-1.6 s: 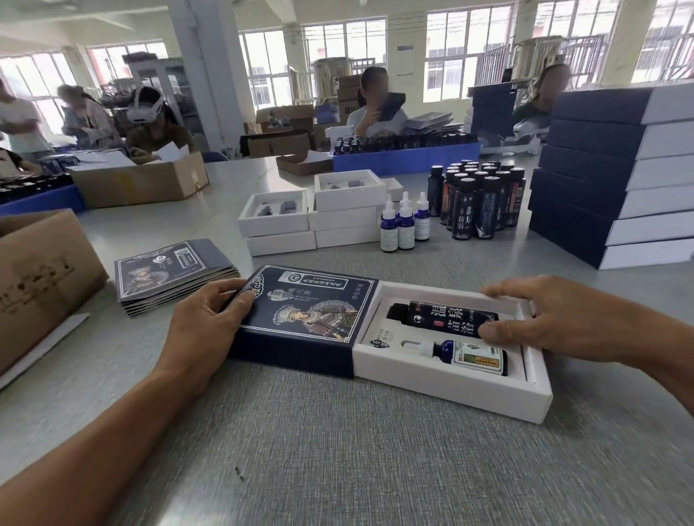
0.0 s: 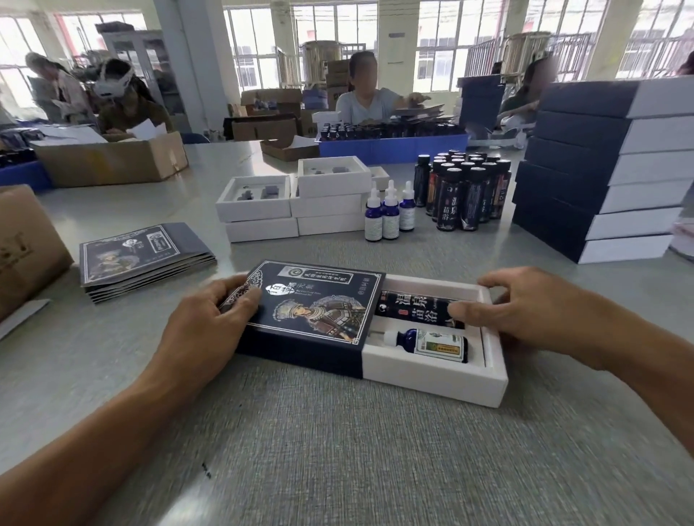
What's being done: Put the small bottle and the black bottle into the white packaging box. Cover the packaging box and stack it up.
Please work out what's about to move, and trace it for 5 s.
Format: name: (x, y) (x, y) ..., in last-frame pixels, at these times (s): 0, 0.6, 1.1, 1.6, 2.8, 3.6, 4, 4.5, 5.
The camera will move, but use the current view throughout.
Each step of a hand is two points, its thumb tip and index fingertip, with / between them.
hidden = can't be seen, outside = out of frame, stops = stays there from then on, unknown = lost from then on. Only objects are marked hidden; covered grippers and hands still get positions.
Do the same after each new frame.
navy printed box sleeve: (309, 314) (338, 319) (334, 305) hidden (617, 59) stops
white packaging tray: (432, 338) (413, 352) (413, 327) hidden hidden hidden hidden hidden hidden
white packaging tray: (333, 176) (333, 176) (333, 176) (333, 176) (333, 176) (333, 170) (320, 167) (359, 266) (359, 273)
left hand: (257, 288)/(252, 269) (300, 309)/(289, 272) (289, 308)/(280, 279) unknown
right hand: (448, 309)/(464, 291) (403, 321)/(404, 310) (392, 303)/(400, 276) unknown

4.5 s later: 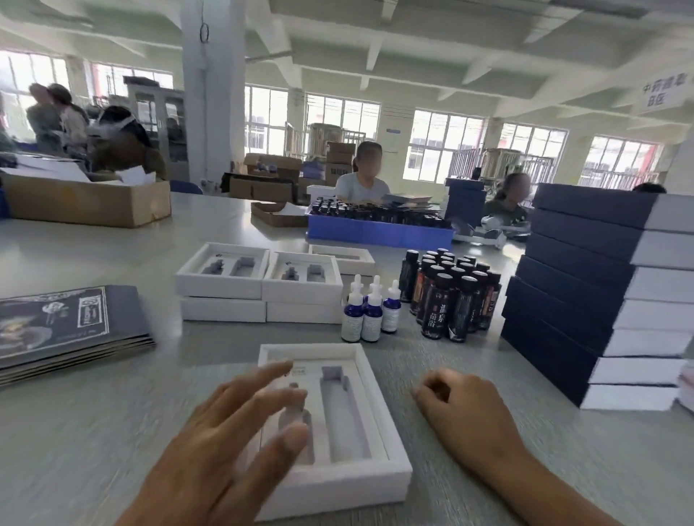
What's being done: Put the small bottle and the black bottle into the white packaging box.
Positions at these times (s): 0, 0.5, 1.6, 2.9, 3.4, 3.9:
white packaging tray: (325, 423) (325, 416) (315, 443) (349, 431) stops
small blue dropper bottle: (390, 311) (392, 310) (335, 431) (343, 450) (346, 453) (349, 457)
tall black bottle: (462, 309) (462, 309) (462, 309) (462, 309) (463, 307) (470, 323)
left hand: (297, 423)/(312, 385) (279, 409)/(302, 401) (305, 452)/(313, 395) (319, 511)/(322, 446) unknown
right hand: (409, 383)/(415, 396) (385, 319)/(410, 297) (305, 458)/(340, 400) (446, 361)/(443, 359) (447, 324)/(469, 320) (450, 337)/(460, 339)

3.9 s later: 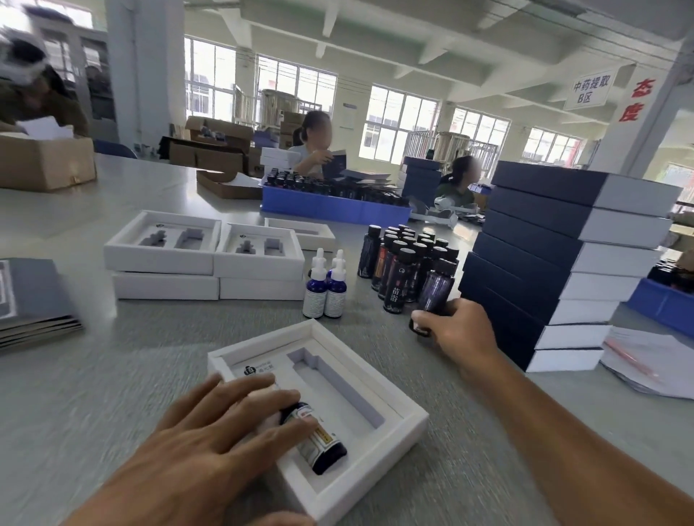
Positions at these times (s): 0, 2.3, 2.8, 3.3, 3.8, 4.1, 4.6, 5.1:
white packaging tray: (317, 412) hidden hidden (383, 524) (386, 493) (384, 496) (401, 465) (400, 463)
small blue dropper bottle: (312, 436) (369, 467) (381, 490) outside (408, 511) (406, 515) (422, 478) (422, 470)
tall black bottle: (433, 297) hidden hidden (374, 474) (376, 454) (377, 457) (397, 429) (405, 426)
navy printed box sleeve: (30, 291) (30, 291) (67, 336) (161, 450) (158, 422) (143, 429) (137, 421) (151, 445)

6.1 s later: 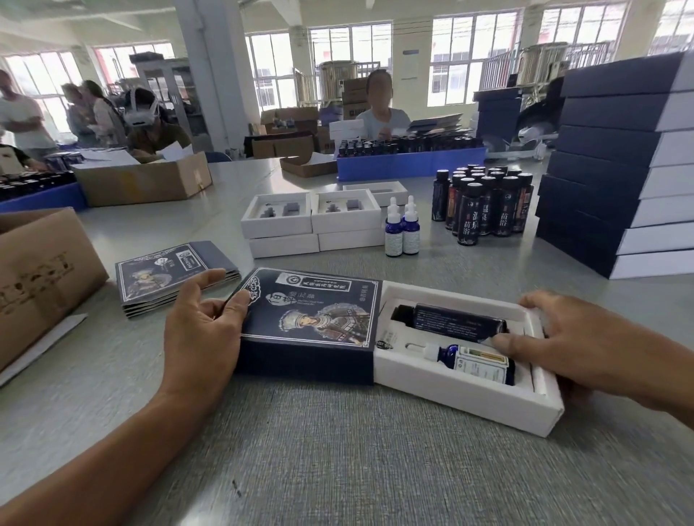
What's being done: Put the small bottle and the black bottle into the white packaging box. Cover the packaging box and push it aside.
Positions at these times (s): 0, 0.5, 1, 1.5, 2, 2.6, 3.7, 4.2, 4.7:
white packaging tray: (464, 352) (471, 359) (479, 358) (460, 363) (461, 387) hidden hidden hidden hidden
navy printed box sleeve: (307, 323) (312, 328) (329, 332) (364, 346) (379, 352) hidden hidden outside (657, 281)
left hand: (244, 289)/(227, 269) (250, 293)/(234, 276) (276, 303)/(273, 284) (324, 323)/(313, 289) (341, 337)/(332, 295) unknown
right hand: (486, 341)/(506, 308) (493, 346)/(505, 313) (492, 342)/(503, 297) (450, 347)/(453, 318) (424, 356)/(430, 309) unknown

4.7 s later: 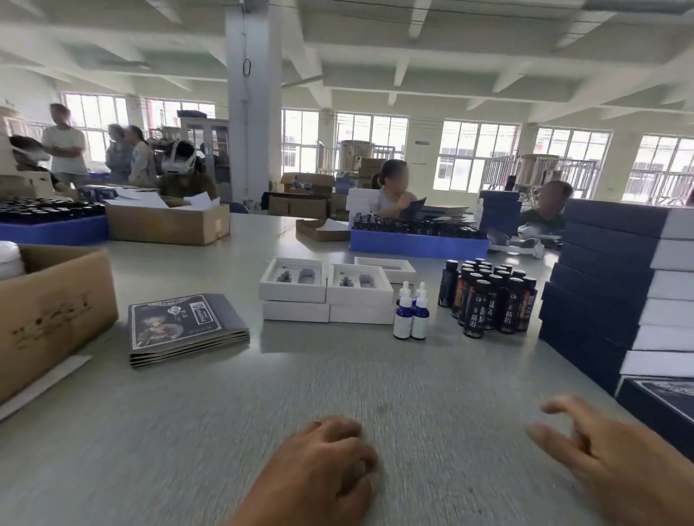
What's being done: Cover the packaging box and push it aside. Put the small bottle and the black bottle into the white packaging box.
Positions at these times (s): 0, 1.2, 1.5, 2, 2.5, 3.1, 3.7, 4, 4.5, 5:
white packaging tray: (294, 280) (302, 276) (283, 269) (383, 386) (391, 404) (404, 409) (409, 414) (403, 418) (400, 417) (416, 409)
small blue dropper bottle: (420, 319) (420, 319) (420, 319) (420, 319) (420, 319) (418, 317) (408, 361) (394, 412) (399, 424) (419, 431)
left hand: (384, 472)/(387, 433) (291, 287)/(295, 277) (293, 282)/(295, 267) (419, 430)/(418, 405) (356, 371)/(364, 369) (361, 379)/(372, 370) (358, 379)/(363, 353) (359, 384)/(361, 361) (358, 386)/(365, 367) (415, 413)/(423, 415)
right hand: (532, 427)/(541, 419) (437, 381)/(456, 390) (437, 378)/(455, 387) (443, 386)/(458, 400) (446, 381)/(451, 388) (414, 334)/(423, 325) (395, 376)/(406, 359) (390, 423)/(393, 385) (397, 426)/(395, 416) (452, 350)/(450, 365)

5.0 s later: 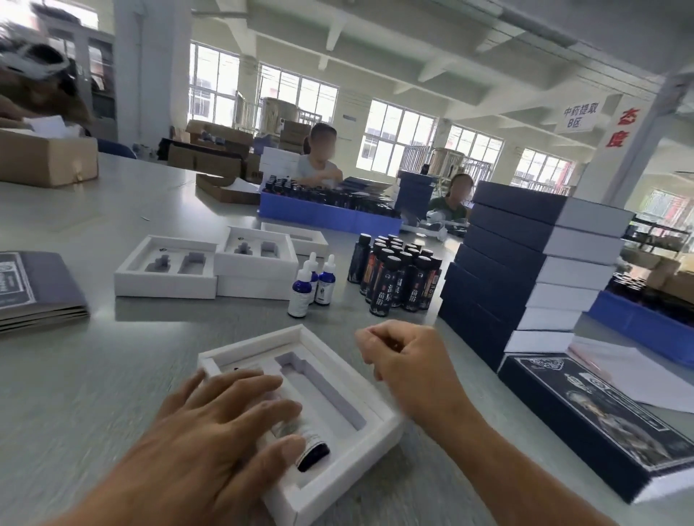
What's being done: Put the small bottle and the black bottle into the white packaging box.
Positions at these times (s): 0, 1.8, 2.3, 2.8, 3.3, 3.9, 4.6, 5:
white packaging tray: (304, 414) (283, 426) (293, 425) hidden hidden (375, 461) (375, 461) (369, 438)
small blue dropper bottle: (304, 442) (301, 450) (301, 450) hidden hidden (386, 483) (389, 484) (389, 468)
tall black bottle: (386, 286) (311, 387) (312, 393) hidden hidden (385, 424) (388, 423) (391, 410)
navy printed box sleeve: (38, 282) (38, 282) (38, 282) (38, 282) (136, 350) (214, 404) (214, 407) (236, 419)
left hand: (300, 422)/(314, 416) (290, 436)/(307, 390) (293, 435)/(307, 390) unknown
right hand: (355, 335)/(351, 352) (309, 398)/(314, 358) (315, 415)/(313, 371) unknown

